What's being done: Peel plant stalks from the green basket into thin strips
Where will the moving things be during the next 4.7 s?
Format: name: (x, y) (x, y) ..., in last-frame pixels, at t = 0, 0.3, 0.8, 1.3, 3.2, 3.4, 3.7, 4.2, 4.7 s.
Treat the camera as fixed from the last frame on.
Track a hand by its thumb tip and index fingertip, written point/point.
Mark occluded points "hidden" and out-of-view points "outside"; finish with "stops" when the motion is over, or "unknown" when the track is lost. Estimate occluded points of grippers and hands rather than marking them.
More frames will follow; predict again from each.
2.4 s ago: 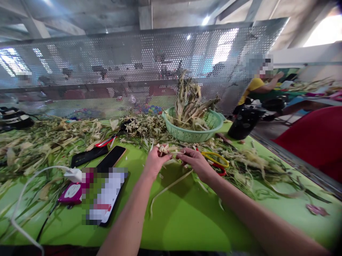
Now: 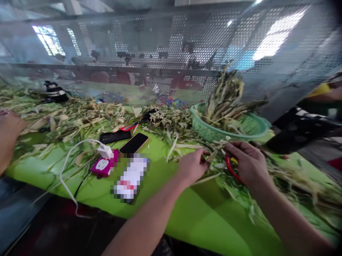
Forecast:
small bunch of thin plant strips: (219, 148) (213, 125) (205, 118) hidden hidden hidden hidden hidden hidden
long pale plant stalk: (222, 92) (222, 92) (222, 92) (222, 92) hidden (260, 64) (324, 26) (250, 123) (244, 132)
left hand: (210, 163)/(211, 156) (213, 169)/(215, 169) (215, 169)/(218, 168) (218, 169)/(220, 172) (218, 179)/(223, 180) (219, 174)/(223, 177) (218, 160)/(215, 157) (218, 154)/(215, 153) (213, 149)/(208, 147)
right hand: (225, 144)/(227, 145) (216, 123)/(218, 125) (205, 123)/(205, 121) (256, 132)/(250, 133) unknown

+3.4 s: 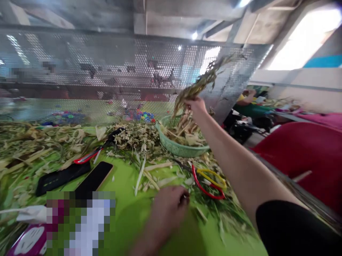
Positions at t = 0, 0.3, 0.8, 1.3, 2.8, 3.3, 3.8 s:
long pale plant stalk: (197, 88) (225, 67) (194, 156) (192, 163) (171, 162) hidden hidden
bunch of dry husk leaves: hidden hidden hidden hidden (201, 173) (194, 196) (231, 231)
left hand: (186, 199)/(189, 200) (180, 185)/(179, 181) (178, 181)/(178, 175) (173, 176)/(171, 170) (165, 156)/(171, 161) unknown
right hand: (187, 97)/(187, 96) (218, 78)/(213, 79) (186, 158)/(182, 155) (192, 162)/(190, 160) (185, 188)/(178, 183) (176, 212)/(175, 218) (205, 245)/outside

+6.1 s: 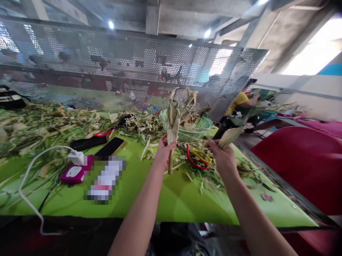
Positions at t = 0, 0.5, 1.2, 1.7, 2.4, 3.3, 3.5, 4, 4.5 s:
long pale plant stalk: (172, 133) (180, 136) (174, 139) (169, 140) (159, 135) (176, 142) (176, 140) (164, 136) (167, 141)
bunch of dry husk leaves: (229, 137) (198, 128) (192, 134) (201, 138) (201, 177) (199, 132) (193, 134) (193, 153) (241, 136)
left hand: (177, 142)/(169, 135) (187, 148)/(180, 140) (175, 139)/(175, 138) (168, 136)/(169, 138) (157, 133)/(160, 135) (174, 138)/(174, 136) (172, 136)/(177, 138) (160, 132)/(163, 140) (165, 133)/(170, 139)
right hand: (208, 140)/(208, 146) (188, 135)/(187, 137) (181, 141)/(180, 142) (191, 137)/(189, 146) (180, 174)/(181, 184) (184, 137)/(187, 140) (182, 140)/(183, 143) (177, 160)/(177, 167) (212, 141)/(210, 142)

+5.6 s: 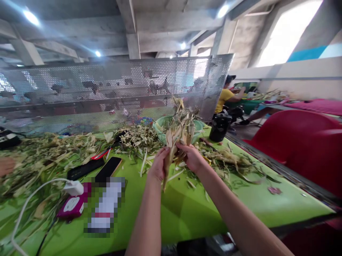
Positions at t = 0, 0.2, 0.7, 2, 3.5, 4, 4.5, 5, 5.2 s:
long pale plant stalk: (169, 151) (170, 153) (166, 157) (174, 156) hidden (173, 150) (168, 155) (158, 155) (162, 157)
bunch of dry husk leaves: (186, 134) (189, 136) (194, 142) (183, 132) (200, 147) (193, 134) (184, 135) (194, 166) (220, 170)
right hand: (176, 144)/(176, 145) (178, 144)/(178, 144) (186, 142)/(183, 146) (173, 146)/(175, 143) (187, 157)/(186, 156) (182, 140)/(186, 143) (178, 145)/(177, 146) (181, 183)/(186, 188) (202, 192)/(206, 202)

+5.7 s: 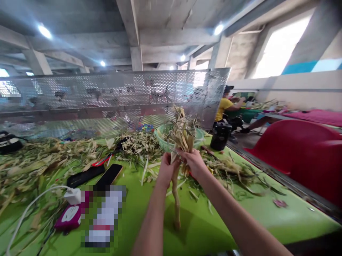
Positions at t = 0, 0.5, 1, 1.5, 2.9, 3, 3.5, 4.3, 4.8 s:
long pale plant stalk: (176, 171) (174, 170) (175, 176) (179, 182) (185, 198) (185, 198) (182, 199) (184, 203) (180, 202)
bunch of dry husk leaves: (185, 139) (186, 142) (186, 144) (184, 146) (186, 149) (187, 148) (183, 148) stops
left hand: (181, 158)/(174, 158) (172, 154)/(170, 157) (175, 155)/(177, 158) (178, 161)/(174, 156) (178, 163)/(176, 164) (178, 163)/(176, 163) (177, 162)/(175, 163) (176, 161)/(175, 163) (174, 161)/(173, 163)
right hand: (177, 150)/(179, 151) (176, 151)/(180, 150) (177, 152)/(180, 152) (178, 157)/(182, 157) (178, 160)/(181, 160) stops

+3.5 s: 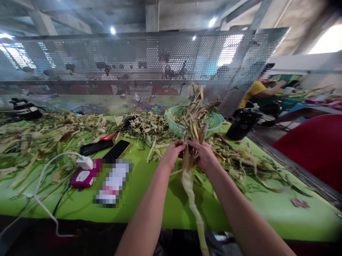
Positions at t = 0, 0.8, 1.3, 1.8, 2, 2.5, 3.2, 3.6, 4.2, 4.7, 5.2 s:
long pale plant stalk: (188, 181) (189, 185) (185, 183) (176, 178) (175, 177) (175, 177) (170, 174) (176, 161) (170, 152) (159, 146) (179, 156)
bunch of dry husk leaves: (197, 132) (198, 130) (199, 130) (198, 133) (199, 130) (201, 129) (178, 139) (204, 133) (196, 140) (200, 174) (196, 121)
left hand: (187, 146)/(186, 146) (187, 144)/(185, 146) (184, 144)/(183, 146) (180, 141)/(181, 143) (180, 139)/(181, 142) (183, 139)/(183, 141) (163, 135)/(164, 138) (163, 133)/(170, 138) (169, 135)/(173, 142) (157, 131)/(161, 137) (182, 136)/(187, 143)
right hand: (187, 142)/(190, 142) (186, 142)/(191, 143) (187, 143)/(191, 142) (186, 142)/(190, 143) (186, 142)/(190, 142) (187, 141)/(190, 142) (171, 155)/(172, 152) (190, 144)/(191, 144) (180, 159)/(184, 156) (185, 186)/(187, 181) (184, 130)/(188, 130)

